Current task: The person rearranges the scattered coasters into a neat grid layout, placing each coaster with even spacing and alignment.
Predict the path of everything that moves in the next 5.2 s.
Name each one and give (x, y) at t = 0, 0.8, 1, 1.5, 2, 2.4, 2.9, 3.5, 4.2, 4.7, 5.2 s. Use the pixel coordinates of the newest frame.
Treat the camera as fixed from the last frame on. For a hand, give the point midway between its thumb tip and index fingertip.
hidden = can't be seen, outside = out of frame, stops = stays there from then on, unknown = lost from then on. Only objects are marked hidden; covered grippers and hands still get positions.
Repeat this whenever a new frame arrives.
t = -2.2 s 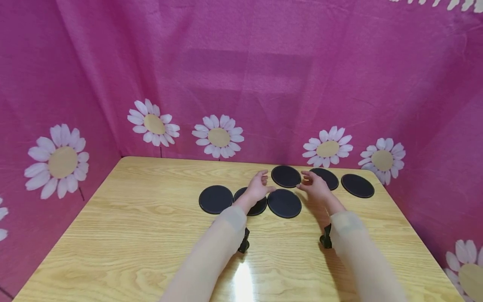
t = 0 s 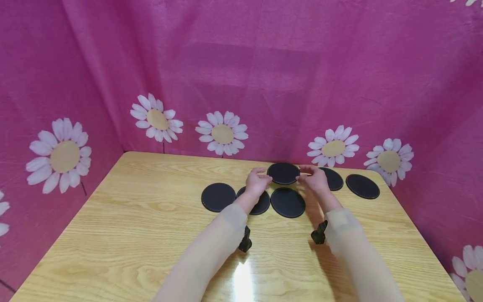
round black coaster: (284, 173) (281, 170) (281, 170) (276, 171) (266, 177) (254, 189) (238, 205) (225, 223) (216, 228) stops
left hand: (271, 172) (267, 169) (267, 169) (263, 168) (252, 173) (240, 183) (225, 199) (212, 214) (205, 221) (204, 224) (204, 225)
right hand: (300, 171) (296, 169) (296, 170) (293, 172) (282, 178) (272, 189) (257, 205) (244, 221) (236, 225) stops

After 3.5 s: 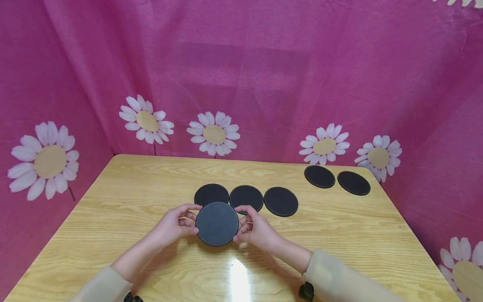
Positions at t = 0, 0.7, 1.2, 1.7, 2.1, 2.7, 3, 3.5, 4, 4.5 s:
round black coaster: (217, 224) (209, 230) (207, 231) stops
left hand: (205, 215) (198, 223) (197, 225) (197, 227) (196, 228) (196, 226) (200, 218) (217, 202) (235, 185) (254, 177)
right hand: (238, 221) (229, 226) (228, 226) (228, 227) (226, 227) (228, 226) (235, 222) (254, 206) (277, 186) (299, 168)

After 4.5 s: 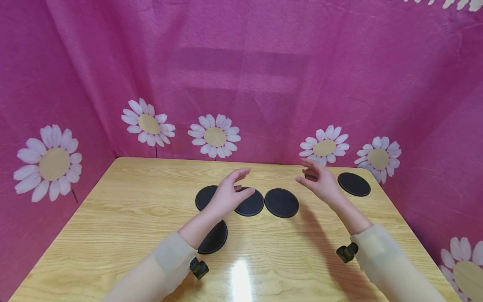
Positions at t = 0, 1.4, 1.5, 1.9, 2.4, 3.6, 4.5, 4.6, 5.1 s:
round black coaster: (316, 176) (319, 177) (319, 178) (318, 177) (308, 177) (291, 181) (285, 175) (284, 174) (281, 171)
left hand: (255, 178) (280, 167) (280, 169) (282, 174) (280, 175) (276, 184) (275, 177) (275, 176) (272, 168)
right hand: (299, 169) (319, 168) (320, 170) (322, 175) (313, 177) (298, 177) (296, 171) stops

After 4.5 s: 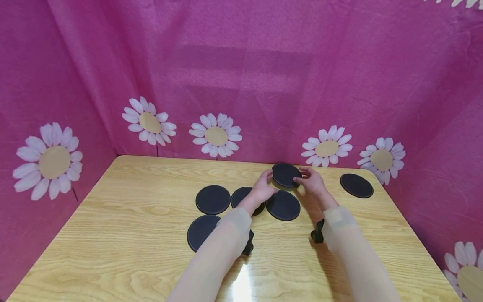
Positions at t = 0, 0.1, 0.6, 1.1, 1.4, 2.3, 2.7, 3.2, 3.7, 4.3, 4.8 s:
round black coaster: (287, 175) (286, 174) (283, 171) (284, 170) (282, 172) (273, 183) (267, 192) (259, 208) (252, 224) (250, 231) (249, 233)
left hand: (277, 178) (276, 176) (273, 169) (273, 166) (272, 165) (264, 177) (256, 185) (249, 200) (242, 216) (240, 222) (238, 225)
right hand: (298, 172) (298, 171) (298, 169) (298, 167) (298, 168) (290, 180) (284, 188) (277, 204) (270, 220) (266, 227) (265, 227)

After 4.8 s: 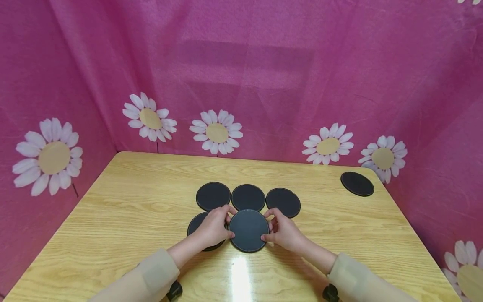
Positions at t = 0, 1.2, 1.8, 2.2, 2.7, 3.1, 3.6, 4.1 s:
left hand: (238, 223) (238, 225) (238, 225) (240, 220) (253, 208) (264, 197) (279, 187) (295, 182)
right hand: (265, 225) (264, 228) (265, 227) (270, 222) (291, 204) (312, 187) (339, 173) (354, 175)

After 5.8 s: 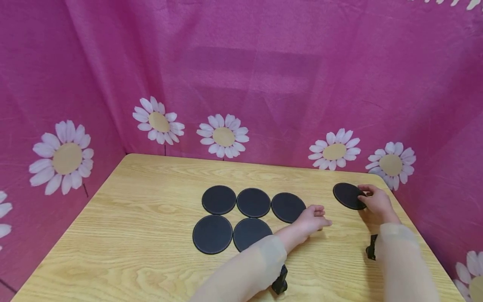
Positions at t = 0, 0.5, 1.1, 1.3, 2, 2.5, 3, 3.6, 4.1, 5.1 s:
round black coaster: (349, 196) (349, 198) (344, 204) (341, 206) (339, 212) (339, 212) (339, 211) (336, 208) (330, 202) (320, 202)
left hand: (327, 211) (325, 210) (325, 209) (324, 210) (325, 215) (327, 212) (328, 208) (322, 203) (317, 196) (306, 195)
right hand: (356, 189) (353, 192) (346, 197) (345, 197) (345, 197) (344, 197) (344, 197) (341, 196) (337, 191) (331, 192)

